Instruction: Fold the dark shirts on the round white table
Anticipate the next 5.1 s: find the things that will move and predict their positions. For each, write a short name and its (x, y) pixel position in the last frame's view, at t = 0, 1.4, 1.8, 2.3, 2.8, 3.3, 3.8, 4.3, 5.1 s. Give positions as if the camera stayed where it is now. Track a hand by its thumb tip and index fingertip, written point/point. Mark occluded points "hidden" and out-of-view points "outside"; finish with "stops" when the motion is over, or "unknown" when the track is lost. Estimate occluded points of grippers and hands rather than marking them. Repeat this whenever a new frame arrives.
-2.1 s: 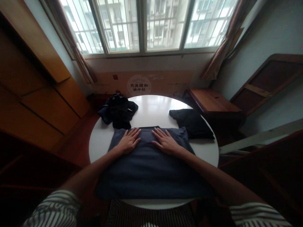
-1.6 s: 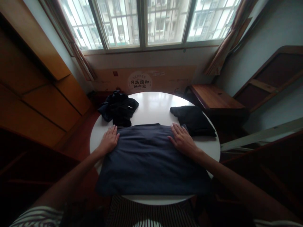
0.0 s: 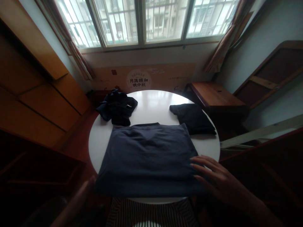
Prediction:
slate blue shirt with white-trimmed collar: (150, 161) (169, 161) (171, 161) (174, 161) (176, 163) (174, 162) (176, 161) (176, 161) (157, 133)
left hand: (96, 174)/(101, 188) (147, 138)/(142, 142) (157, 117)/(154, 119) (166, 122)/(167, 122) (158, 128)/(157, 127) (156, 126)/(154, 126) (156, 128)/(153, 130) (155, 125)/(146, 123) (143, 115)/(141, 108)
right hand: (198, 176)/(189, 166) (180, 165)/(176, 152) (190, 182)/(183, 159) (200, 176)/(201, 159) (199, 160)/(198, 156) (181, 133)/(180, 129) (179, 133)/(182, 122) (180, 145)/(181, 134) (161, 128)/(161, 121)

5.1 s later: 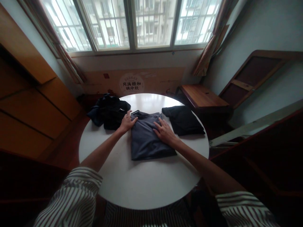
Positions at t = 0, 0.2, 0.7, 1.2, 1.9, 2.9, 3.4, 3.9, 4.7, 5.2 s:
left hand: (137, 118)/(134, 112) (141, 145)/(140, 141) (134, 164)/(141, 163) (132, 151)/(139, 150) (135, 115)/(134, 113) (162, 150)/(164, 148) (142, 160)/(149, 153) (137, 164)/(140, 158) (171, 156)/(164, 151) (167, 155)/(168, 154)
right hand: (154, 130)/(154, 124) (161, 158)/(157, 146) (176, 160)/(167, 156) (174, 146)/(168, 142) (156, 116)/(161, 110) (158, 116)/(159, 111) (144, 113)/(143, 113) (133, 116)/(134, 116) (158, 117)/(158, 115) (157, 112)/(155, 110)

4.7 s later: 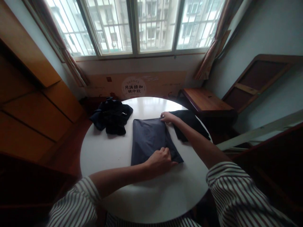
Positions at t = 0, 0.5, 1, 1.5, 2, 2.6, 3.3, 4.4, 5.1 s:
slate blue shirt with white-trimmed collar: (153, 141) (153, 142) (154, 144) (155, 145) (154, 147) (154, 149) (151, 142) (151, 145) (149, 147)
left hand: (175, 163)/(168, 158) (171, 162)/(171, 160) (139, 137)/(132, 129) (145, 139)/(140, 126) (142, 140)/(141, 130) (138, 153)/(139, 137) (138, 130)/(135, 128) (138, 140)/(140, 134) (144, 159)/(144, 151)

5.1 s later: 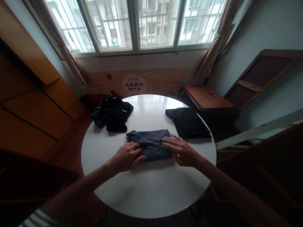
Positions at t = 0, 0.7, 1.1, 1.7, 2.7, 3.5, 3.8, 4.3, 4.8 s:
slate blue shirt with white-trimmed collar: (150, 145) (147, 147) (150, 145) (146, 159) (144, 147) (143, 150) (142, 150) (179, 125) (191, 122)
left hand: (144, 157)/(145, 149) (135, 163)/(139, 149) (127, 156)/(138, 148) (146, 117)/(149, 114) (133, 125)/(133, 128) (130, 139)/(128, 141) (136, 139)/(135, 138) (177, 134)/(175, 130) unknown
right hand: (172, 155)/(159, 146) (153, 164)/(148, 141) (143, 162)/(137, 144) (147, 141)/(144, 136) (144, 189)/(137, 165) (142, 129)/(145, 131) (144, 131)/(142, 128) (179, 109)/(177, 108) (188, 109)/(188, 105)

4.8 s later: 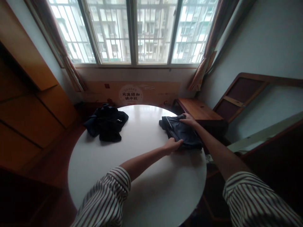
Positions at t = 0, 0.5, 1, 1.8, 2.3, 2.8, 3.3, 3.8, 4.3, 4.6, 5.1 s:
black sleeveless polo shirt: (111, 125) (111, 125) (110, 125) (138, 143) (131, 155) (132, 148) (134, 143) (137, 165) (140, 166) (141, 144) (140, 146)
right hand: (179, 120)/(179, 116) (164, 125)/(165, 119) (156, 132)/(155, 126) (148, 155)/(148, 151) (158, 118)/(163, 124) (147, 154)/(154, 156) (153, 150)/(158, 148) (151, 142)/(153, 141) (145, 130)/(145, 128) (151, 106)/(152, 101) (154, 164)/(161, 163)

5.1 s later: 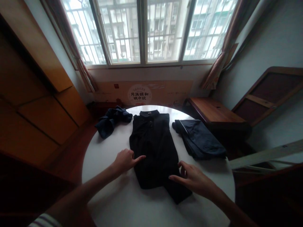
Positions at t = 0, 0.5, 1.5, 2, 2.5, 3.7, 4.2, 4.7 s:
black sleeveless polo shirt: (153, 151) (155, 146) (159, 161) (159, 156) (155, 153) (153, 144) (154, 145) (154, 168)
left hand: (143, 156)/(132, 163) (113, 141)/(110, 149) (155, 120)/(153, 117) (159, 132)/(157, 130) (128, 172)/(134, 166) (127, 148)/(132, 145) (128, 170)/(132, 164) (111, 174)/(115, 181)
right hand: (170, 173)/(178, 172) (205, 157)/(202, 151) (159, 146)/(159, 140) (162, 144)/(161, 144) (161, 175)/(159, 170) (174, 157)/(171, 159) (171, 168)/(167, 167) (178, 204)/(174, 203)

